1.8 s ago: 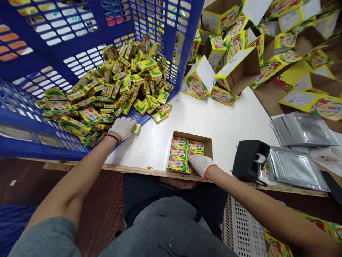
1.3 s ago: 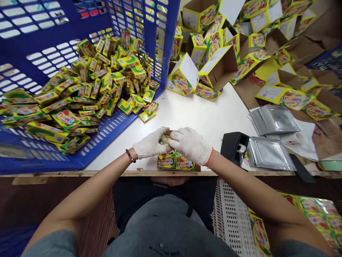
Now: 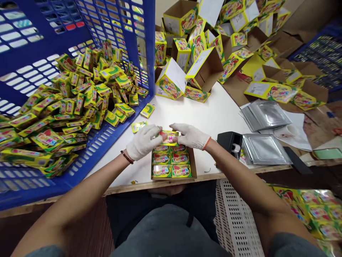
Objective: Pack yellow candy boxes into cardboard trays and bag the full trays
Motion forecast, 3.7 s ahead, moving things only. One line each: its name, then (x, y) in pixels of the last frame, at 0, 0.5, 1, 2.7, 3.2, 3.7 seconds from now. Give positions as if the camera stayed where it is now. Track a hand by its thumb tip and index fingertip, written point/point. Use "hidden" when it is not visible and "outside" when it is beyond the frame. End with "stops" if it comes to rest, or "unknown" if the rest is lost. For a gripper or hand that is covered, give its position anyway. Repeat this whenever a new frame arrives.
yellow candy box: (169, 138) (177, 149) (174, 151) hidden hidden hidden
yellow candy box: (148, 111) (148, 111) (148, 111) (152, 109) (180, 149) (178, 146)
left hand: (158, 138)/(163, 135) (172, 155)/(175, 152) (167, 148)/(169, 147) (153, 115)/(151, 111) (160, 141)/(161, 137) (131, 111)/(128, 111)
right hand: (175, 140)/(171, 132) (183, 145)/(181, 145) unknown

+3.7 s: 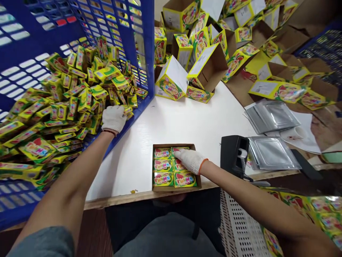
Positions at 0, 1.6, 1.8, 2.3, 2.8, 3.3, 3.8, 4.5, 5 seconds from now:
yellow candy box: (127, 111) (184, 154) (183, 153) hidden hidden hidden hidden hidden hidden
yellow candy box: hidden (117, 121) (117, 121) (114, 122) (117, 122) (159, 128) (152, 128) (157, 139) (167, 177)
yellow candy box: hidden (124, 115) (124, 115) (124, 115) (124, 115) (132, 113) hidden hidden hidden
left hand: (129, 114)/(126, 114) (181, 156)/(178, 146) (150, 139)/(148, 128) (123, 130)/(120, 127) (122, 121)/(120, 123) (136, 121)/(135, 113) (148, 124)/(144, 127) (156, 146)/(151, 124) (153, 174)/(155, 162)
right hand: (182, 160)/(177, 157) (197, 150)/(196, 142) (202, 146)/(201, 137) (166, 147)/(162, 141) (165, 150)/(159, 149) (167, 131)/(163, 129) (160, 130)/(158, 130) (159, 146)/(160, 139) (170, 180)/(169, 175)

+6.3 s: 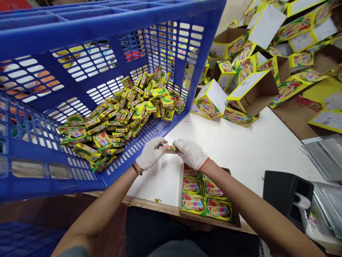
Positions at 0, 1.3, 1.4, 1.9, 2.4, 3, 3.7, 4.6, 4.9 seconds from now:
yellow candy box: (170, 148) (180, 157) (190, 165) (195, 184) (192, 187) (196, 187) (196, 187) (196, 187) hidden
yellow candy box: hidden hidden hidden hidden hidden hidden (186, 159) (196, 168) (193, 169)
left hand: (166, 145)/(166, 143) (169, 172)/(169, 166) (183, 190)/(183, 187) (195, 222)/(190, 213) (145, 146)/(144, 139) (132, 135)/(133, 134) (177, 163)/(174, 151) (199, 196)/(193, 190) (201, 207)/(197, 195)
right hand: (178, 151)/(174, 149) (186, 163)/(181, 156) (196, 170)/(190, 163) (201, 182)/(193, 179) (197, 186)/(190, 182) (194, 186)/(188, 182) (187, 156)/(190, 154) (207, 167)/(201, 164) (201, 167)/(195, 165)

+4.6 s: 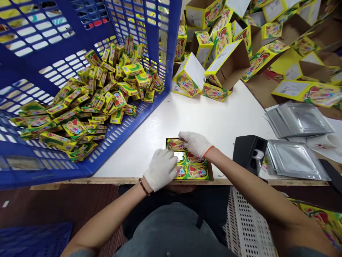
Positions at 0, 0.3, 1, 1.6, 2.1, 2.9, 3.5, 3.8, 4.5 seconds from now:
yellow candy box: (117, 116) (117, 116) (117, 116) (117, 116) (117, 116) (170, 137) (172, 147) stops
yellow candy box: (130, 110) (130, 110) (130, 110) (130, 110) (130, 110) (130, 110) (130, 110) (130, 110) (158, 121)
left hand: (178, 166)/(174, 163) (181, 174)/(178, 166) (172, 137)/(173, 137) (175, 159)/(171, 158) (145, 135)/(145, 133) (171, 152)/(166, 141) (172, 157)/(169, 155) (175, 157)/(171, 154) (156, 131)/(153, 121)
right hand: (185, 142)/(180, 140) (180, 142)/(176, 141) (179, 148)/(175, 142) (176, 147)/(172, 145) (171, 155)/(167, 153) (168, 146)/(164, 132) (179, 150)/(174, 143) (180, 150)/(176, 149) (183, 147)/(177, 136)

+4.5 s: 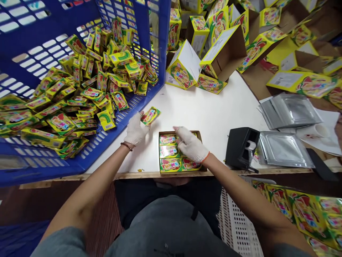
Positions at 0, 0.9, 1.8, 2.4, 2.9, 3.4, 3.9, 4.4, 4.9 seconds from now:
yellow candy box: (151, 116) (167, 152) (169, 153) (169, 153) (169, 153) hidden hidden hidden hidden
yellow candy box: (106, 120) hidden (172, 167) (170, 166) stops
yellow candy box: hidden hidden hidden hidden (107, 108) (165, 141) (190, 148) (190, 151) (193, 150)
yellow candy box: hidden hidden hidden hidden hidden (161, 153) (155, 140) (171, 143) (189, 125)
right hand: (176, 141)/(170, 130) (168, 162)/(167, 156) (185, 167)/(180, 158) (183, 165)/(178, 159) (183, 164)/(177, 158) (167, 151)/(162, 133) (197, 154)/(191, 144) (193, 147)/(190, 148) (198, 129)/(202, 126)

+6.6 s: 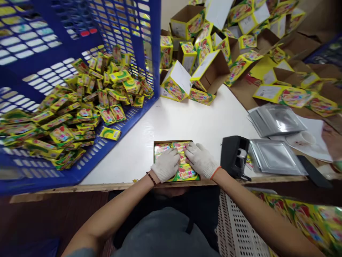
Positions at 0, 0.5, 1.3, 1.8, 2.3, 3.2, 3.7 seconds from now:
yellow candy box: (110, 133) (111, 139) (165, 156) (162, 161) stops
yellow candy box: (107, 116) (107, 116) (107, 116) (107, 116) (121, 121) (162, 150) (162, 150)
yellow candy box: (118, 113) (118, 113) (118, 113) (118, 113) (127, 114) (128, 115) (135, 120)
left hand: (180, 161)/(180, 163) (117, 147)/(118, 135) (160, 157)/(161, 157) unknown
right hand: (187, 159)/(184, 152) (184, 161)/(182, 154) (173, 155)/(171, 155) (172, 163)/(168, 162) (169, 152)/(166, 151) (168, 147)/(162, 147) (161, 160)/(159, 147)

